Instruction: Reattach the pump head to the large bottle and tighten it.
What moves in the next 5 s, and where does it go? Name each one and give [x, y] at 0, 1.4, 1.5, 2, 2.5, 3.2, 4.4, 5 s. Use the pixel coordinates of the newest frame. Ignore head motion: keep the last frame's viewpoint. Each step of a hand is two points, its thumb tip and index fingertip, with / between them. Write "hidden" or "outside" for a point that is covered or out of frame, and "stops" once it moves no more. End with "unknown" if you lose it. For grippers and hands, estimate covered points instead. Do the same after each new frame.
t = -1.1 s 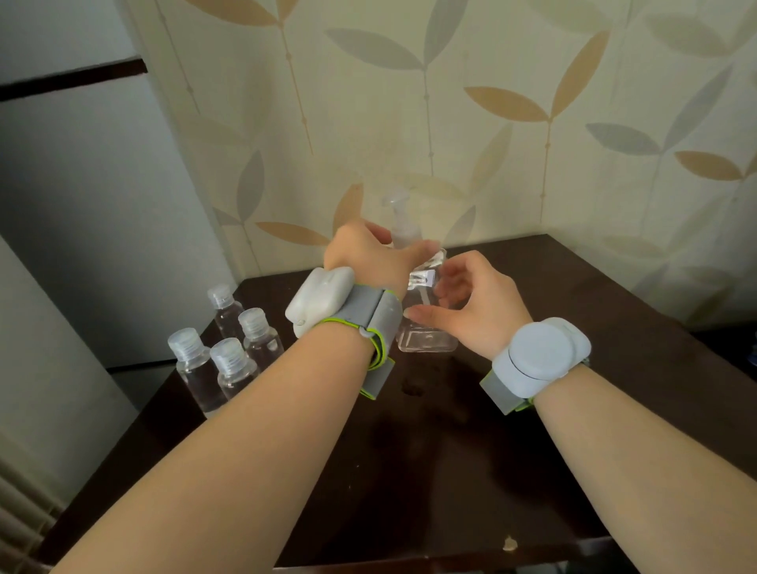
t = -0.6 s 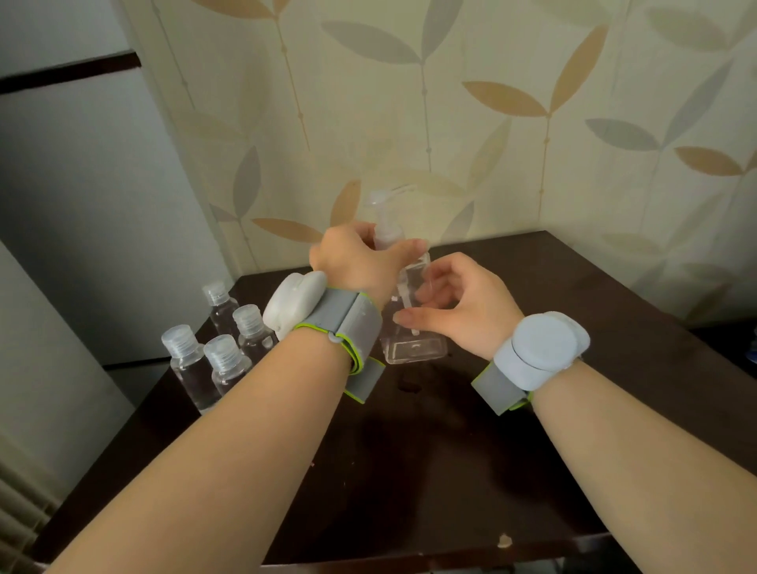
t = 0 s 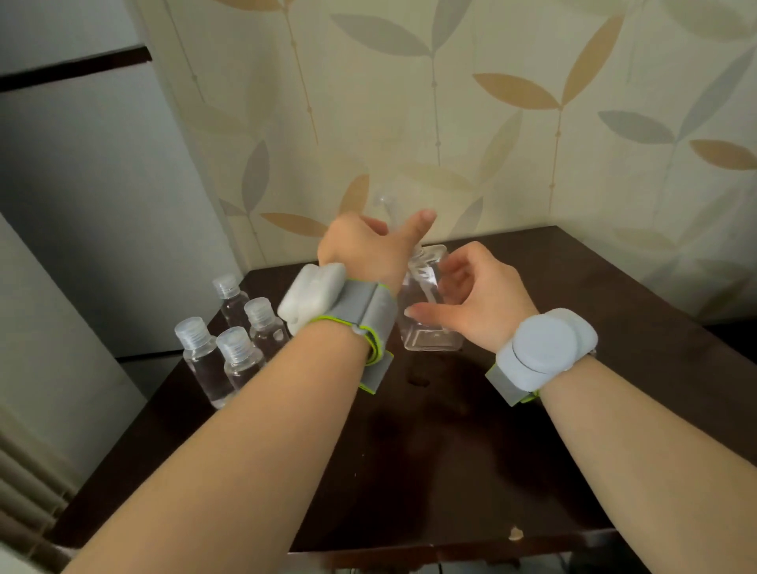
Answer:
translucent pump head: [389, 213] [404, 207] [402, 206] [410, 202] [407, 205] [410, 209] [383, 207] [377, 215]
large clear rectangular bottle: [428, 298] [425, 299] [428, 299] [417, 298] [426, 299] [436, 292] [434, 274] [410, 310]
left hand: [428, 202]/[384, 224] [423, 167]/[364, 193] [445, 184]/[387, 216] [420, 211]/[401, 205] [440, 221]/[404, 211] [451, 207]/[397, 223] [417, 212]/[398, 236] [425, 227]/[385, 253]
right hand: [401, 309]/[438, 269] [400, 307]/[437, 273] [400, 306]/[440, 270] [403, 302]/[434, 268] [400, 307]/[438, 273] [407, 304]/[448, 266] [401, 298]/[453, 265] [394, 322]/[410, 277]

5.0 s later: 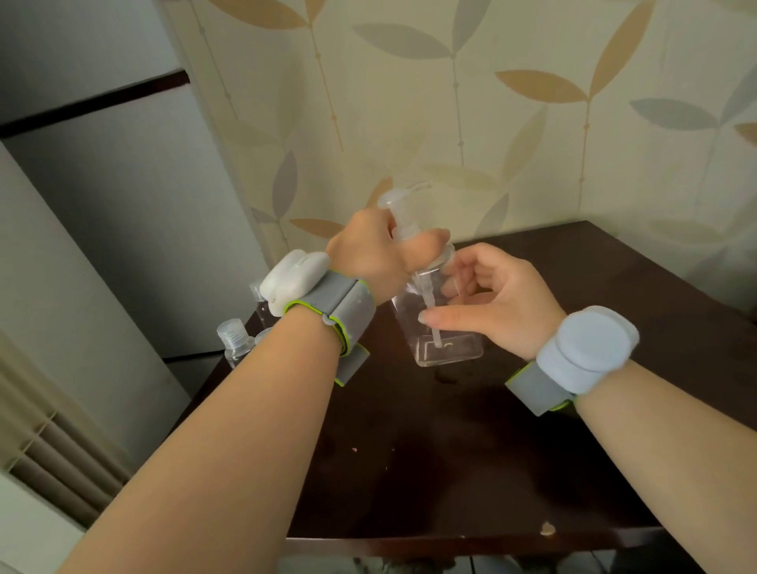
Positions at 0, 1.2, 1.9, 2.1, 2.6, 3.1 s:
translucent pump head: [401, 217] [424, 190] [432, 229] [441, 233] [471, 230] [448, 237]
large clear rectangular bottle: [435, 308] [438, 293] [437, 303] [445, 305] [467, 312] [448, 312]
left hand: [448, 226]/[409, 253] [471, 210]/[432, 219] [411, 228]/[394, 224] [380, 231]/[380, 238] [278, 231]/[299, 273] [262, 197]/[281, 232]
right hand: [420, 319]/[434, 276] [422, 298]/[446, 262] [421, 304]/[447, 268] [429, 307]/[454, 273] [449, 320]/[482, 279] [431, 320]/[462, 281]

